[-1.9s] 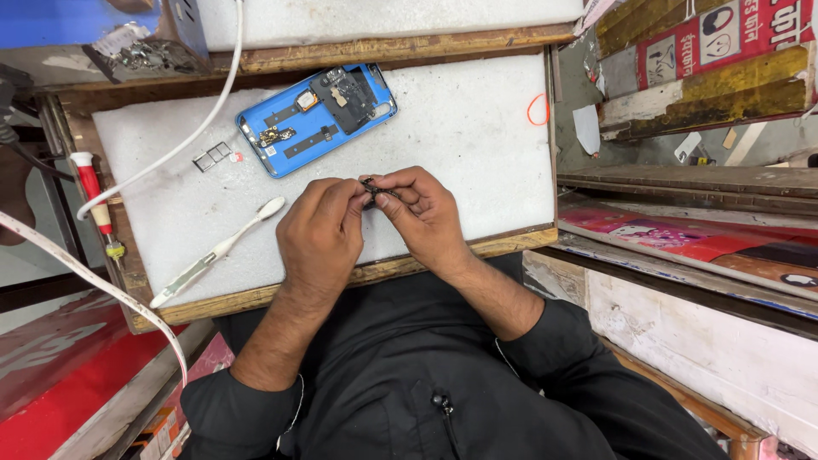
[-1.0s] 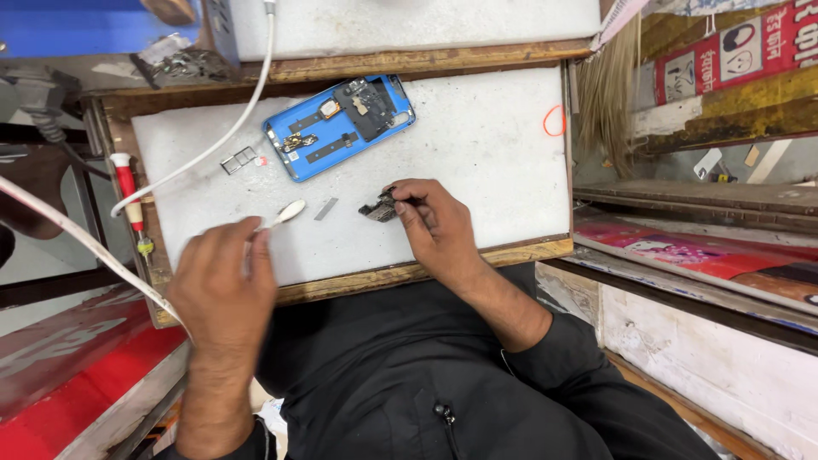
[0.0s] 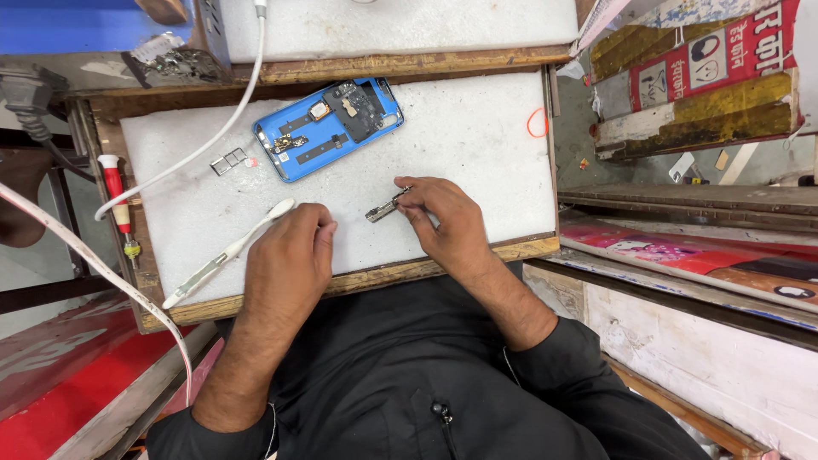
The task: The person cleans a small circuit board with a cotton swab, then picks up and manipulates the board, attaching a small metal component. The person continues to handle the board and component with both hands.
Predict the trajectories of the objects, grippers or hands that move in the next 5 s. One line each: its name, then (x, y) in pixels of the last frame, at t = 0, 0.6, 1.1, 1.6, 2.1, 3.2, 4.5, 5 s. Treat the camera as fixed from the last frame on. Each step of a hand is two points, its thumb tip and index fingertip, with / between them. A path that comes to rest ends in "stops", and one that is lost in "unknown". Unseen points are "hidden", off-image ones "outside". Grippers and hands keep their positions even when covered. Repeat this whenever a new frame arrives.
small black circuit board: (387, 206) (401, 201) (401, 202) (401, 202) (404, 198) (387, 210) (394, 205) (390, 202)
left hand: (336, 228)/(326, 224) (383, 214)/(386, 203) (385, 209)/(389, 198) (389, 206)/(392, 201) (391, 205)/(391, 201) (371, 205)/(375, 193) (385, 213)/(383, 203) (382, 210)/(380, 199)

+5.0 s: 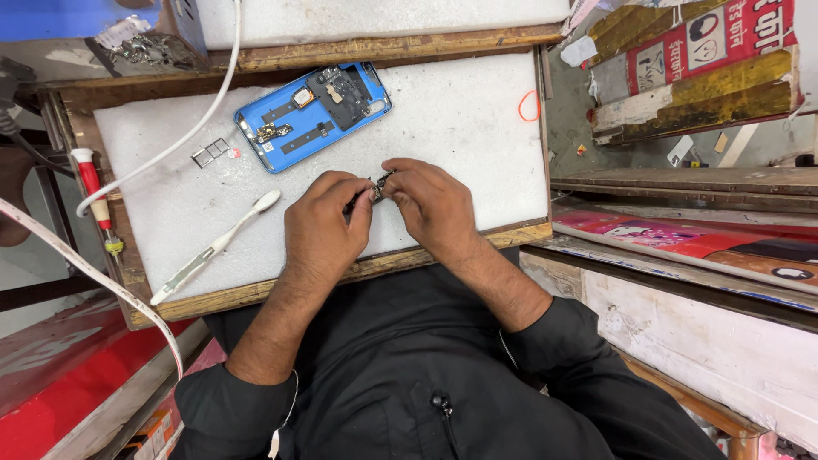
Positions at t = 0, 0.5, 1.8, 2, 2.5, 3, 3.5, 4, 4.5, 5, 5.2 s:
small black circuit board: (377, 189) (371, 190) (375, 191) (378, 191) (385, 196) (385, 193) (384, 186) (379, 189) (398, 165) (416, 173) (409, 178)
white toothbrush: (217, 247) (217, 247) (217, 247) (217, 247) (217, 247) (217, 247) (217, 247) (217, 247) (217, 247) (217, 247) (234, 220)
left hand: (369, 196)/(366, 186) (365, 192)/(363, 184) (368, 189)/(366, 184) (369, 190)/(367, 185) (371, 191)/(369, 185) (372, 194)/(372, 189) (366, 190)/(366, 183) (363, 189)/(363, 180) (291, 156)/(294, 146) (224, 207)/(200, 181) (227, 243)/(219, 230)
right hand: (387, 193)/(392, 185) (384, 186)/(381, 176) (385, 203)/(391, 184) (388, 195)/(393, 184) (436, 144)/(442, 138) outside (387, 191)/(377, 165) (384, 168)/(373, 164) (424, 143)/(390, 127) (441, 135)/(406, 135) (426, 149)/(389, 122)

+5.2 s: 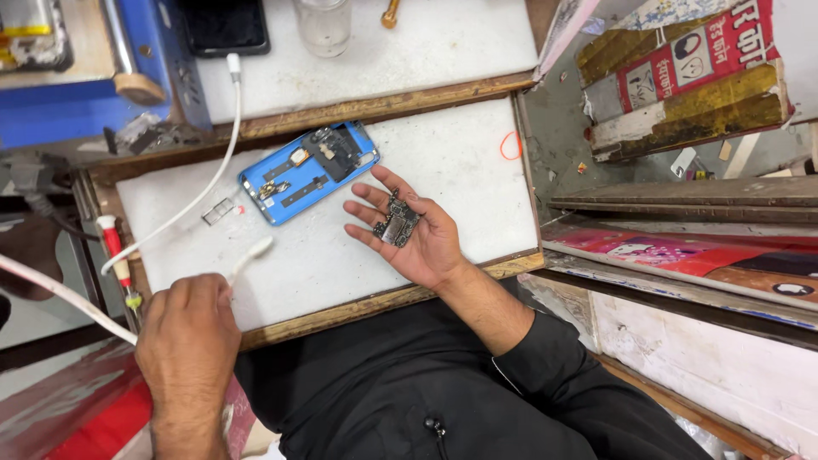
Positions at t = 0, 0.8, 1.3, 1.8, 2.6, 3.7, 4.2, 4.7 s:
small black circuit board: (397, 222) (390, 232) (388, 247) (386, 249) (394, 242) (400, 226) stops
white toothbrush: (235, 273) (307, 264) (329, 274) (302, 279) (329, 272) outside hidden hidden
left hand: (231, 295)/(223, 283) (316, 270)/(356, 230) (326, 283)/(367, 245) (321, 283)/(364, 245) (325, 288)/(365, 246) outside unknown
right hand: (411, 194)/(375, 171) (399, 190)/(349, 191) (385, 205)/(350, 206) (384, 203)/(350, 209) (392, 199)/(359, 205) (404, 182)/(371, 177) (409, 183)/(375, 182) (406, 191)/(381, 172)

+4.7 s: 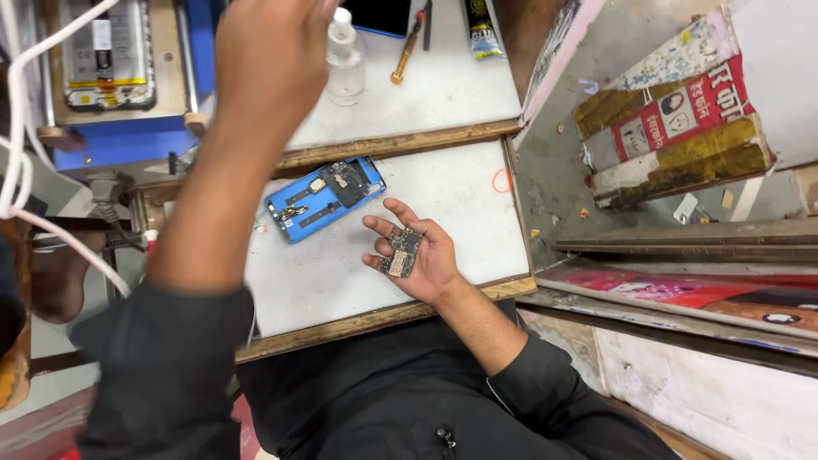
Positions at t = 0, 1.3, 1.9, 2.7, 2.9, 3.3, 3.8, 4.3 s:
small black circuit board: (403, 252) (394, 269) (396, 270) (394, 261) (392, 268) (385, 307) (388, 346) (386, 352)
white toothbrush: hidden (337, 276) (330, 281) (217, 252) (217, 284) stops
left hand: (322, 4)/outside (334, 287)/(371, 259) (326, 292)/(362, 264) (219, 296)/(213, 268) (380, 319)/(344, 267) (376, 344)/(348, 299) (368, 385)/(348, 335) (369, 386)/(348, 343)
right hand: (411, 220)/(388, 203) (404, 219)/(370, 217) (407, 216)/(371, 216) (403, 219)/(380, 208) (412, 230)/(393, 212) (426, 295)/(383, 265) (423, 377)/(392, 305) (416, 381)/(391, 313)

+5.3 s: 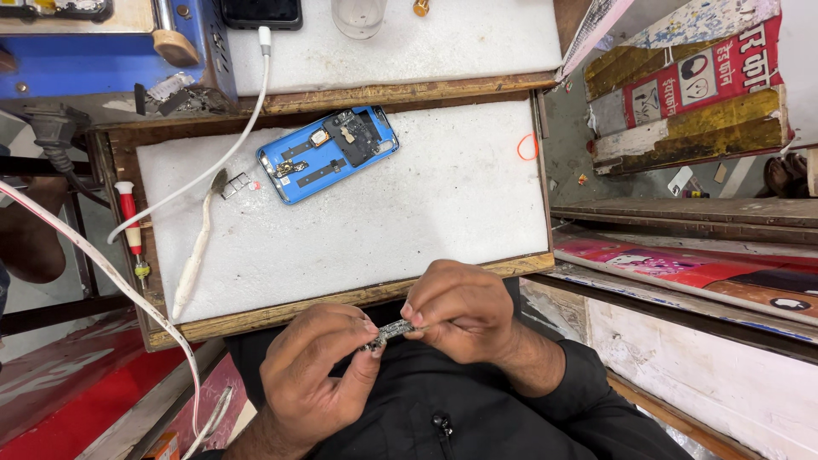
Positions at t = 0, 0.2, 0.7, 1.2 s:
small black circuit board: (392, 332) (394, 325) (385, 307) (385, 303)
left hand: (381, 339)/(369, 327) (378, 331)/(363, 324) (365, 327)/(355, 293) (365, 338)/(345, 288)
right hand: (405, 336)/(419, 324) (403, 329)/(415, 316) (420, 315)/(395, 271) (435, 300)/(395, 269)

